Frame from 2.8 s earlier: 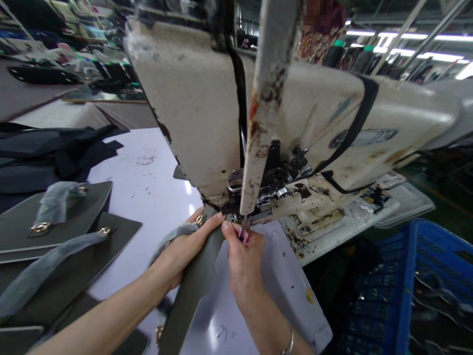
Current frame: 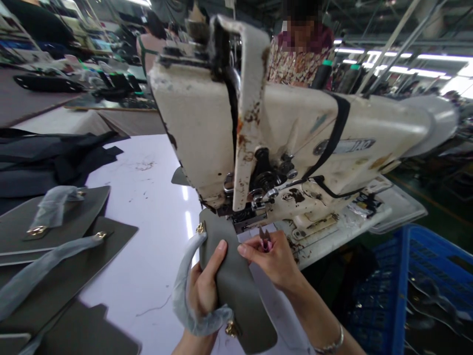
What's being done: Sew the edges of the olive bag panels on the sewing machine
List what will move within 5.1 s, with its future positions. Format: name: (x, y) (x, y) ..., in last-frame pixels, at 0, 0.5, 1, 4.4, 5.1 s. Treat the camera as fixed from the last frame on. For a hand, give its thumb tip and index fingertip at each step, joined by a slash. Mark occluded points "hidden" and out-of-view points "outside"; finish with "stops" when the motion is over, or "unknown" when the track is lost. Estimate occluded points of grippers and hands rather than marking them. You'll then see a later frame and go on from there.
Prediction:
olive bag panel with wrapped handle: (232, 281) (232, 268) (227, 252) (212, 240) (212, 237)
pink thread snips: (265, 241) (262, 230) (256, 224) (250, 228) (248, 227)
left hand: (227, 242)/(227, 244) (223, 230)/(221, 231) (220, 220)/(219, 223) unknown
right hand: (240, 247)/(240, 261) (236, 235)/(237, 245) (236, 222)/(243, 239) (227, 231)/(229, 241) (225, 228)/(231, 239)

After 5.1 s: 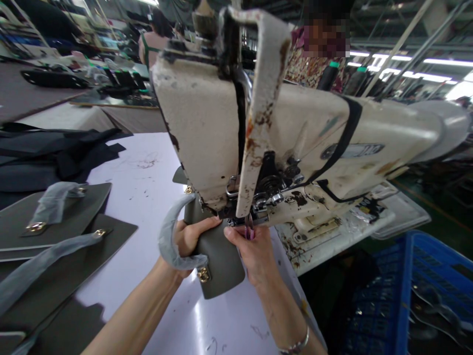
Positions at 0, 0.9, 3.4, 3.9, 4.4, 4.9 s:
olive bag panel with wrapped handle: (211, 240) (213, 240) (207, 220) (205, 218) (202, 214) (190, 206)
pink thread snips: (248, 230) (262, 225) (252, 232) (246, 246) (242, 241) (234, 238)
right hand: (225, 230)/(231, 242) (241, 233)/(243, 243) (231, 232)/(245, 249) (224, 241)/(237, 264) (224, 231)/(229, 254) (221, 225)/(215, 246)

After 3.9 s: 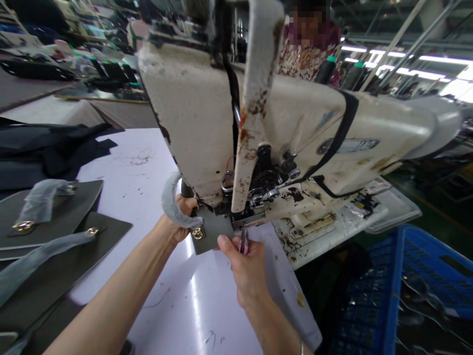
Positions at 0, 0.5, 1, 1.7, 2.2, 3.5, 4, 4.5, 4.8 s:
olive bag panel with wrapped handle: (201, 215) (198, 211) (186, 203) (178, 259) (180, 267) (153, 250) (156, 252) (150, 246) (154, 244)
pink thread snips: (243, 242) (239, 237) (230, 235) (247, 233) (248, 235) (246, 236) (244, 239) (242, 234) (235, 235)
left hand: (204, 182)/(208, 180) (202, 184)/(204, 183) (195, 188)/(197, 186) (196, 254)/(190, 247) (203, 270)/(192, 234) unknown
right hand: (221, 237)/(234, 260) (221, 227)/(226, 250) (217, 222)/(212, 243) (230, 230)/(236, 252) (231, 234)/(239, 253) (229, 233)/(238, 254) (227, 231)/(216, 248) (226, 222)/(214, 236) (223, 220)/(209, 233)

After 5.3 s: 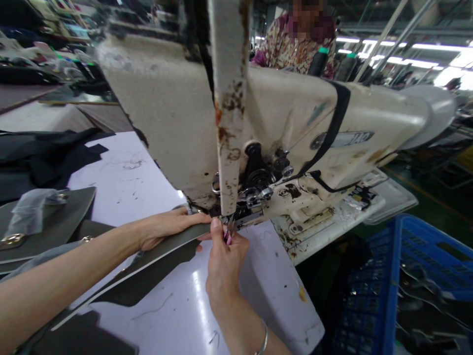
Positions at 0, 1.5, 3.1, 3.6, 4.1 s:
olive bag panel with wrapped handle: (148, 258) (231, 274) hidden (153, 273) (153, 273)
olive bag panel with wrapped handle: (81, 335) (81, 335) (81, 335) outside outside
pink thread snips: (229, 234) (246, 224) hidden hidden (240, 352)
left hand: (214, 218)/(208, 232) (220, 217)/(222, 214) unknown
right hand: (217, 219)/(202, 226) (225, 226)/(221, 235) unknown

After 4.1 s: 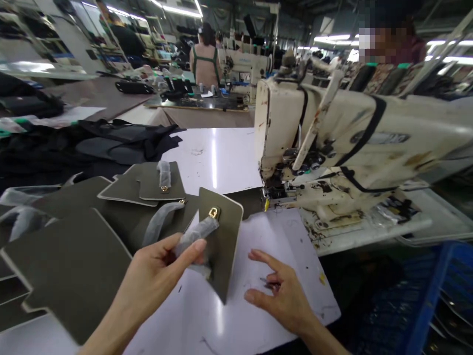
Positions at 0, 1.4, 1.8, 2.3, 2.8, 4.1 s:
olive bag panel with wrapped handle: (203, 242) (238, 179) (240, 175) (242, 173) (242, 174) (229, 173)
pink thread snips: (271, 285) (281, 213) (279, 210) (279, 207) (278, 207) (267, 208)
left hand: (202, 247)/(194, 258) (232, 179)/(221, 174) (234, 170)/(223, 165) (238, 167)/(228, 164) (242, 166)/(233, 167) unknown
right hand: (247, 292)/(251, 255) (261, 205)/(255, 220) (261, 202)/(254, 216) (264, 197)/(254, 209) (263, 196)/(253, 210) (255, 196)/(247, 209)

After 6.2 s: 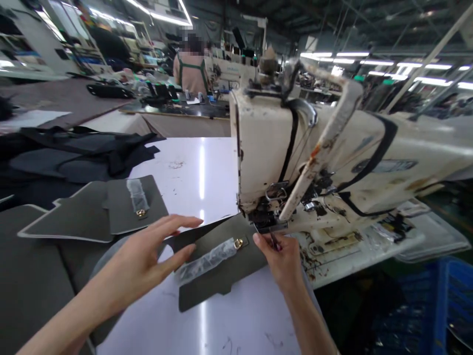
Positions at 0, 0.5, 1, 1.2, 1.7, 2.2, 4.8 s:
olive bag panel with wrapped handle: (203, 230) (208, 204) (207, 201) (205, 206) (224, 175) (224, 175) hidden
olive bag panel with wrapped handle: (218, 261) (201, 267) (201, 267) (201, 267) (227, 262) (219, 265) (217, 258)
pink thread snips: (274, 241) (230, 247) (229, 226) (230, 226) (278, 258) (276, 251) (280, 261)
right hand: (258, 236)/(258, 249) (233, 225)/(211, 235) (233, 220)/(221, 218) (233, 219)/(224, 219) (254, 247)/(254, 244) (257, 243)/(259, 254) (260, 257)/(263, 284)

